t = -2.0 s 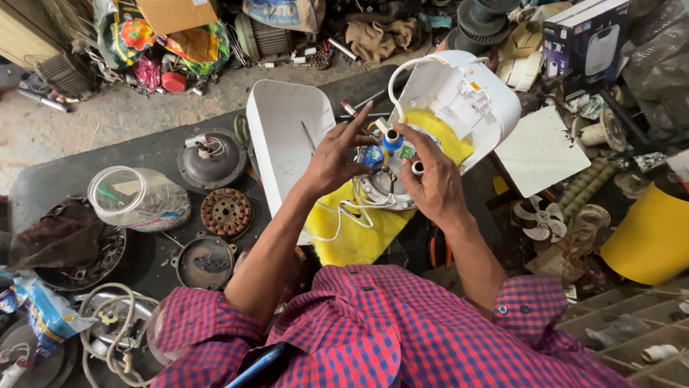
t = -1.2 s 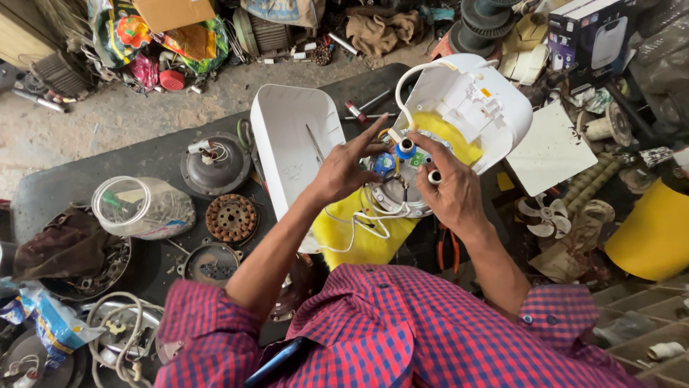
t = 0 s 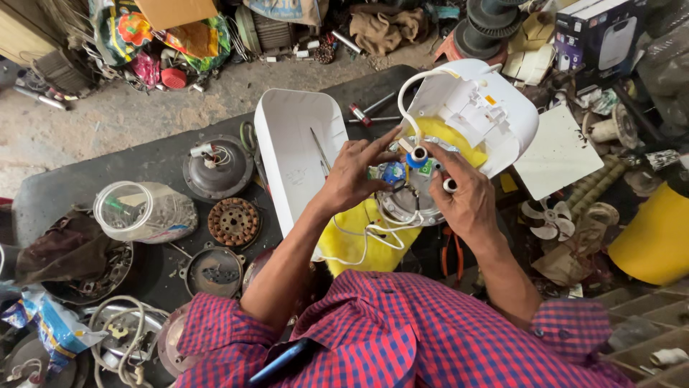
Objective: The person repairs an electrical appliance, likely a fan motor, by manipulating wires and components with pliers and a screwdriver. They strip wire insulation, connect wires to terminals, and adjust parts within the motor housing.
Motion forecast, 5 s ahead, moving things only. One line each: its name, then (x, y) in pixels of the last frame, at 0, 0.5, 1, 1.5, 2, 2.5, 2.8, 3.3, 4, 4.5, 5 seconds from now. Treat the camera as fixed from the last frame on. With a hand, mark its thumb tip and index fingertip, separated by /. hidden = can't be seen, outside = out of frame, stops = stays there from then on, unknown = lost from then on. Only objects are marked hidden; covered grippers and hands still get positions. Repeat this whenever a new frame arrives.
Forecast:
blue thermostat with metal probe rod: (393, 172) (391, 174) (388, 175) (393, 178) (394, 176) (395, 169) (389, 173) (388, 165) (401, 167) (408, 44) (389, 227)
left hand: (389, 192)/(398, 124) (388, 185)/(340, 132) (395, 191)/(345, 140) (402, 198)/(349, 139) (401, 199)/(351, 139) (401, 196)/(351, 138) (400, 195)/(350, 135) (400, 200)/(351, 137) (403, 203)/(352, 140) (405, 208)/(358, 141) (326, 220)/(329, 187)
right hand: (435, 172)/(428, 142) (391, 177)/(387, 163) (396, 167)/(401, 150) (403, 167)/(405, 153) (406, 167)/(406, 151) (379, 152)/(386, 139) (388, 156)/(395, 145) (402, 169)/(409, 139) (419, 164)/(386, 161) (414, 99)/(403, 67) (380, 254)/(368, 222)

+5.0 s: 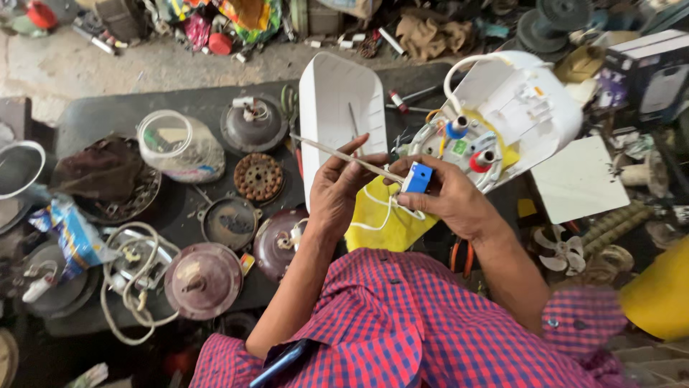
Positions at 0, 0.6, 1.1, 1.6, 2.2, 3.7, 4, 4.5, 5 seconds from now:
blue thermostat with metal probe rod: (415, 178) (377, 210) (393, 225) (388, 199) (371, 191) (360, 185) (356, 194) (361, 201) (340, 171)
left hand: (356, 163)/(364, 138) (334, 151)/(352, 136) (215, 116)/(241, 91) (335, 157)/(342, 140) (347, 159)/(368, 151) (342, 161)/(370, 155) (346, 162)/(371, 157) (345, 156)/(367, 155) (343, 144)/(326, 123)
right hand: (401, 200)/(395, 172) (362, 224)/(373, 201) (383, 244)/(382, 220) (382, 217)/(371, 184) (367, 209)/(356, 177) (363, 201)/(350, 174) (361, 213)/(348, 182) (369, 241)/(370, 188) (448, 239)/(434, 207)

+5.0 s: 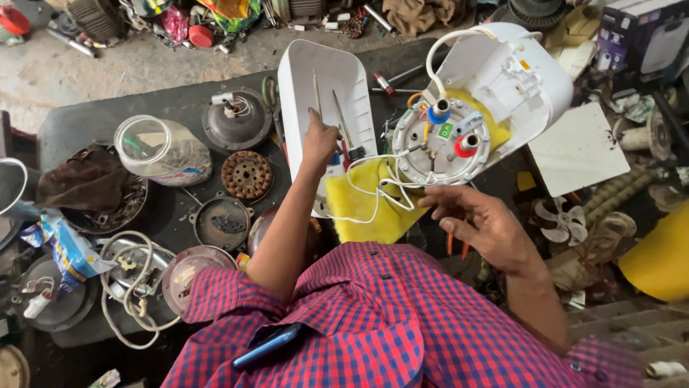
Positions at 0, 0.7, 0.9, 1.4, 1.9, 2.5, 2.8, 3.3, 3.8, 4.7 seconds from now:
blue thermostat with metal probe rod: (333, 158) (347, 163) (345, 164) (339, 169) stops
orange-handled pliers: (458, 239) (458, 239) (479, 212) (506, 192) (568, 194) (480, 130) (464, 136) (451, 136) (449, 132) (444, 143)
left hand: (333, 131)/(314, 110) (355, 132)/(340, 108) (373, 129)/(357, 108) (434, 195)/(437, 173) (423, 195)/(431, 176) stops
right hand: (443, 223)/(427, 190) (438, 243)/(470, 222) (444, 245)/(473, 215) (476, 202)/(495, 186) (571, 185)/(599, 162) (504, 123)/(487, 42) (481, 122)/(459, 52) (464, 123)/(436, 57) (470, 121)/(442, 58) (474, 122)/(422, 104)

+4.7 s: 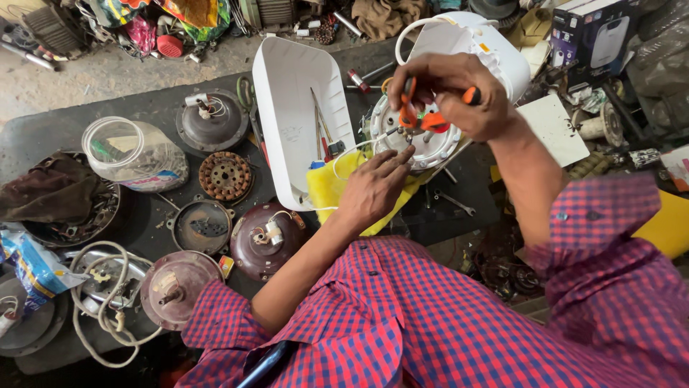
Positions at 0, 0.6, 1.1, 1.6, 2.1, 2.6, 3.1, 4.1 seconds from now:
orange-handled pliers: (424, 111) (427, 101) (441, 106) (439, 113) (437, 114) (422, 116) (424, 121) (599, 118)
left hand: (400, 180)/(407, 165) (400, 184)/(408, 167) (402, 185)/(407, 172) (403, 191)/(410, 176) (403, 192)/(412, 176) (405, 193)/(414, 177) (403, 194)/(413, 177) (425, 147)/(430, 126)
right hand: (448, 105)/(398, 88) (436, 89)/(412, 42) (450, 79)/(465, 38) (468, 101)/(458, 55) (461, 93)/(455, 50) (442, 101)/(419, 69) (449, 114)/(418, 83) outside/(688, 57)

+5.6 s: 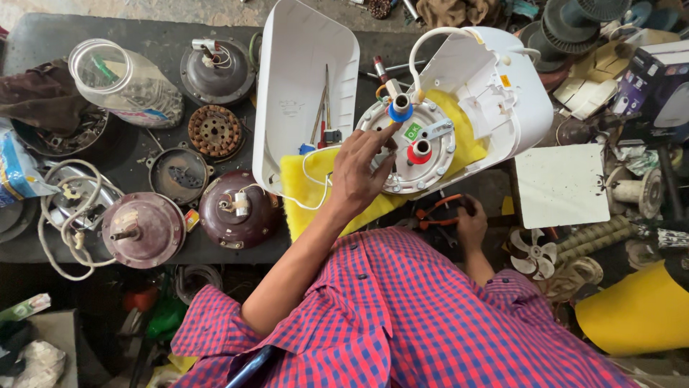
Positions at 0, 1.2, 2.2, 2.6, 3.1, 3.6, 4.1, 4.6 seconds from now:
left hand: (392, 158)/(398, 121) (396, 159)/(402, 121) (397, 157)/(421, 114) (400, 157)/(429, 105) (396, 163)/(421, 109) (396, 162)/(422, 111) (400, 170)/(428, 114) (394, 161)/(418, 108)
right hand: (459, 201)/(465, 187) (426, 188)/(420, 171) (390, 194)/(392, 176) (390, 196)/(393, 180) (391, 195)/(392, 182) (390, 196)/(391, 182) (393, 199)/(398, 189) (389, 196)/(391, 183)

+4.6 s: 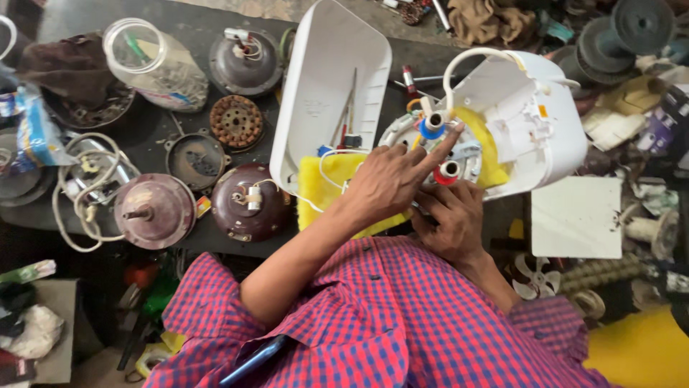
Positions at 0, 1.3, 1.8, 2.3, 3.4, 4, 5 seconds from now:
left hand: (419, 173)/(453, 123) (416, 176)/(448, 118) (415, 171)/(449, 118) (418, 174)/(455, 120) (399, 198)/(406, 185) (377, 183)/(387, 178) (380, 169)/(379, 160)
right hand: (411, 208)/(414, 195) (409, 205)/(411, 191) (409, 206)/(410, 189) (407, 212)/(408, 191) (419, 194)/(427, 192) (418, 162)/(426, 156) (423, 162)/(433, 164)

